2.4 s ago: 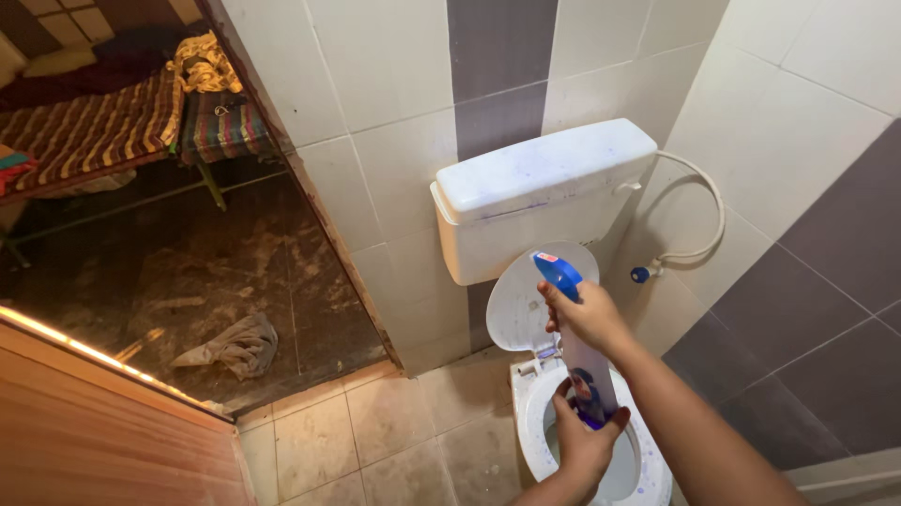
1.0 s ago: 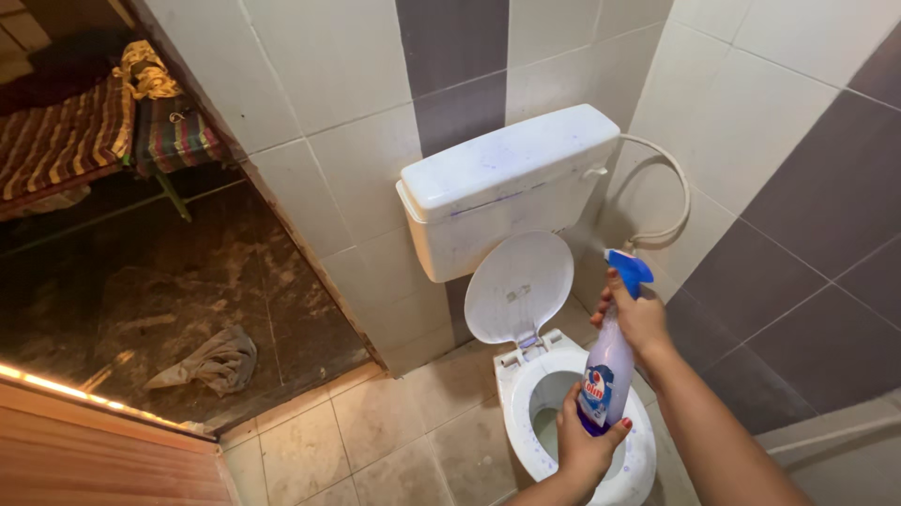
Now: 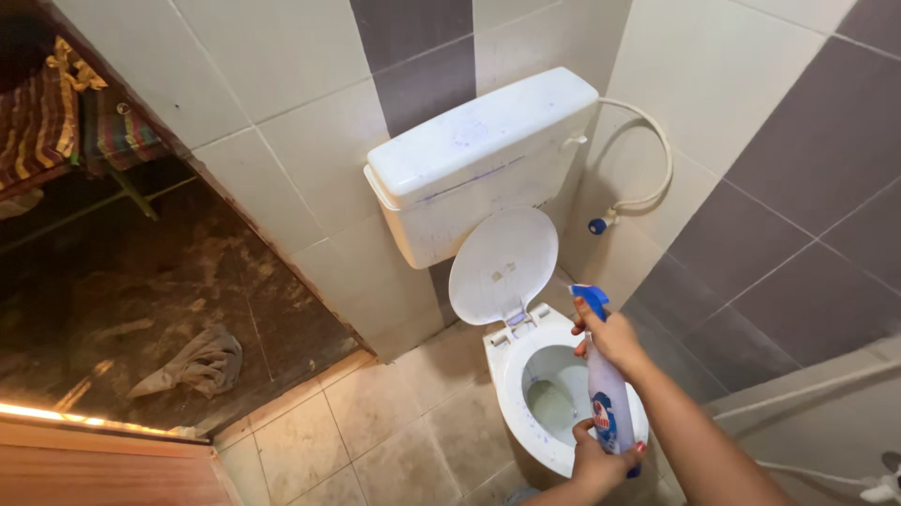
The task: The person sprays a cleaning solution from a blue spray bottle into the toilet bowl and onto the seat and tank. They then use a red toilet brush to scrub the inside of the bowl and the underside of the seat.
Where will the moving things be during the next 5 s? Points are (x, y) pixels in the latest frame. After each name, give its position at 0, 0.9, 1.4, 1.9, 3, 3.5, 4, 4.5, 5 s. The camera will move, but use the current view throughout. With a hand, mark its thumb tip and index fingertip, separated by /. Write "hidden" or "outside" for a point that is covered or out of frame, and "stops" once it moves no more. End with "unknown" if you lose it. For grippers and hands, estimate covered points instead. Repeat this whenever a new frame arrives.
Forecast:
spray bottle with blue trigger: (605, 382) (612, 442) (632, 455) (647, 481) outside outside outside outside (677, 501)
left hand: (641, 447)/(592, 422) outside/(609, 486) outside outside outside outside outside outside outside
right hand: (582, 301)/(579, 328) (589, 353)/(590, 387) (606, 371)/(604, 396) (624, 416)/(619, 425) (610, 438)/(616, 465) (620, 445)/(623, 468) (642, 439)/(650, 466) (640, 434)/(650, 467) (637, 421)/(643, 447)

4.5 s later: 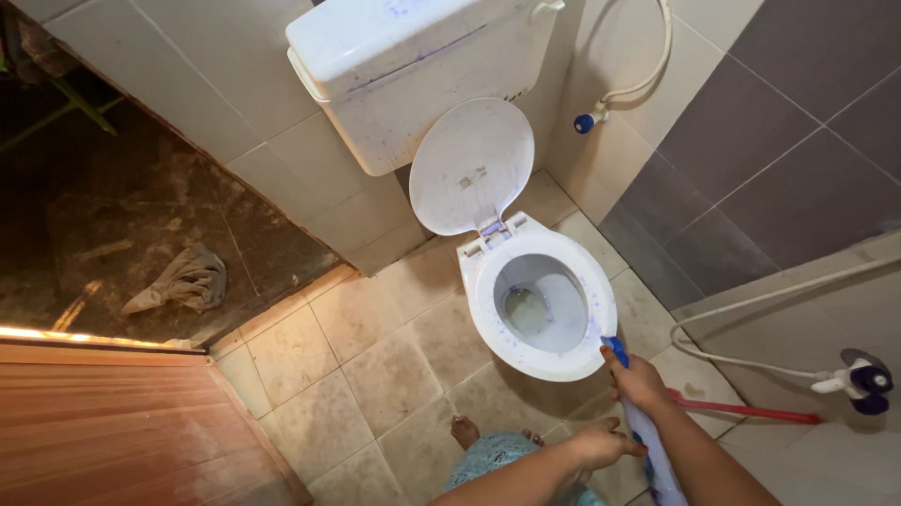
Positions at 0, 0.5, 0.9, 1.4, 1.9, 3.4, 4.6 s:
spray bottle with blue trigger: (639, 423) (631, 408) (624, 406) (616, 400) (603, 395) (626, 424) (655, 422)
left hand: (645, 452)/(614, 423) (647, 452)/(640, 430) (645, 451)/(632, 427) (640, 449)/(629, 435) stops
right hand: (603, 347)/(610, 377) (600, 334)/(605, 358) (596, 335)/(594, 345) (582, 330)/(583, 348) (567, 332)/(571, 353) (582, 359)/(586, 379) (633, 345)/(627, 358)

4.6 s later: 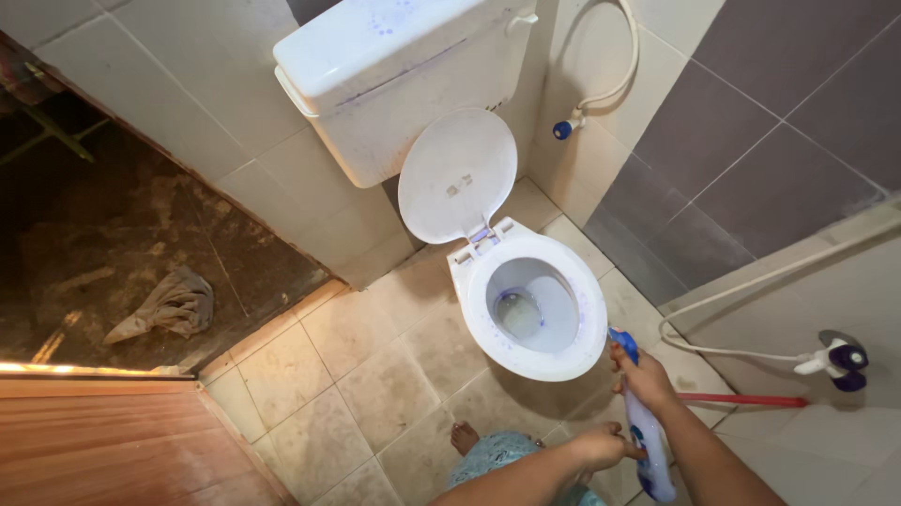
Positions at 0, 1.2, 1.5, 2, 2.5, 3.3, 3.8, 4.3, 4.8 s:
spray bottle with blue trigger: (642, 417) (609, 378) (599, 374) (574, 360) (567, 356) (584, 358) (625, 366) (577, 261) (481, 89)
left hand: (644, 456)/(615, 431) (627, 442)/(625, 419) (621, 436)/(614, 407) (604, 425)/(594, 405) (594, 419)/(576, 394) (600, 415)/(589, 396) (616, 405)/(585, 381) (600, 336)/(546, 267) (498, 177)/(457, 102)
right hand: (616, 344)/(611, 357) (580, 311)/(581, 333) (565, 309)/(562, 327) (548, 303)/(541, 318) (530, 288)/(529, 309) (557, 286)/(560, 315) (604, 294)/(604, 325) (582, 213)/(572, 205) (496, 94)/(533, 7)

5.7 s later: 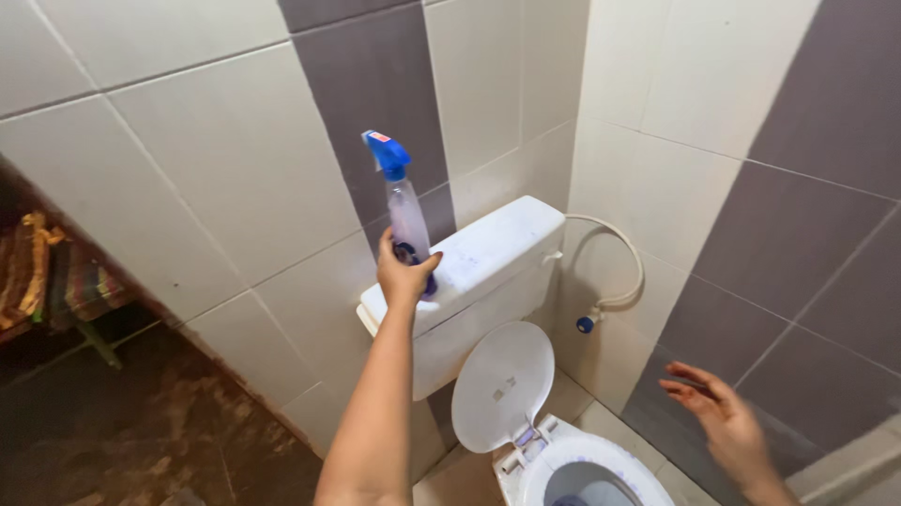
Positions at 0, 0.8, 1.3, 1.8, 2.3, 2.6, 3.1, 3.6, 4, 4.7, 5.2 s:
left hand: (441, 255)/(393, 231) (475, 343)/(434, 309) (666, 467)/(659, 421) outside outside outside outside outside outside outside/(590, 484) (513, 460)/(498, 409)
right hand: (692, 390)/(678, 369) outside outside outside outside outside outside outside outside outside outside

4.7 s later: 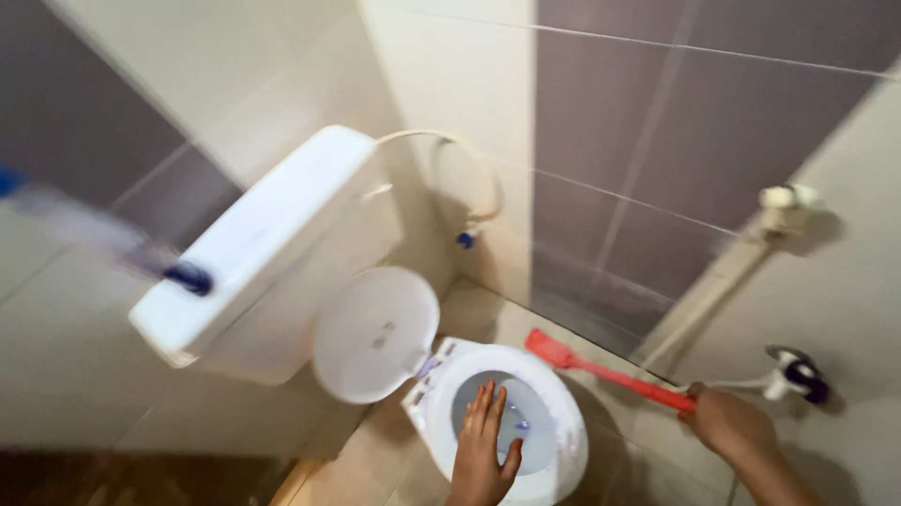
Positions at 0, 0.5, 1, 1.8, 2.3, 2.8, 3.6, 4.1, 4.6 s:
red toilet brush: (614, 375) (535, 405) (523, 395) (532, 375) (542, 386) (504, 383) (513, 389) (524, 389) (496, 365)
left hand: (517, 442)/(501, 389) (418, 402)/(385, 361) (279, 342)/(235, 315) (242, 312)/(198, 290) (238, 313)/(191, 285) (239, 310)/(193, 282) stops
right hand: (679, 413)/(691, 402) (583, 406)/(585, 406) (561, 404)/(568, 401) (569, 382)/(575, 381) (558, 393)/(548, 387) (526, 395)/(524, 395) (523, 390)/(528, 390) (531, 386)/(534, 386) (500, 362)/(498, 363)

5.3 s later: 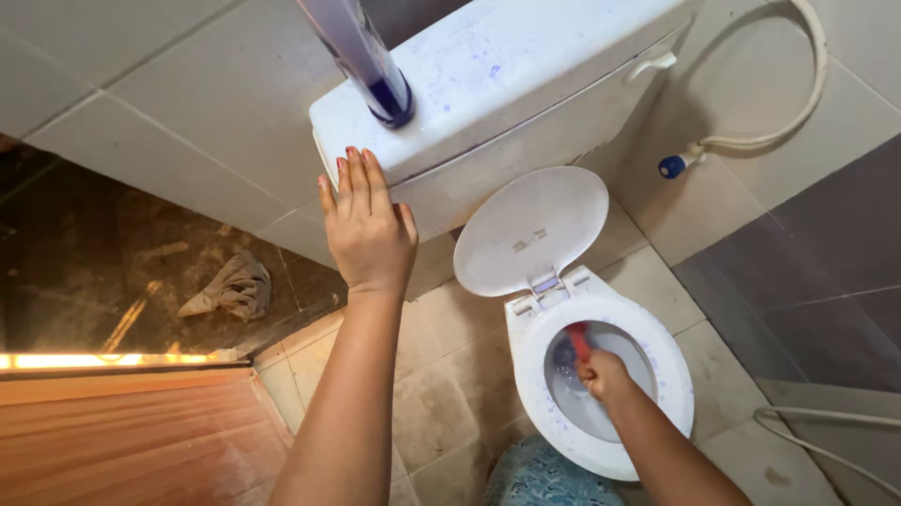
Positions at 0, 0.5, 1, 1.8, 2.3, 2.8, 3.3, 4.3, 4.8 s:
red toilet brush: (583, 350) (601, 350) (613, 345) (609, 349) (594, 355) (581, 364) (628, 353) (640, 363) (649, 390)
right hand: (585, 353)/(583, 350) (606, 346)/(609, 345) (620, 344)/(618, 341) (615, 345)/(614, 347) (593, 361)/(594, 357) (586, 374)/(583, 378) (640, 380)/(654, 375) (682, 400)/(678, 387) (689, 424)/(679, 402)

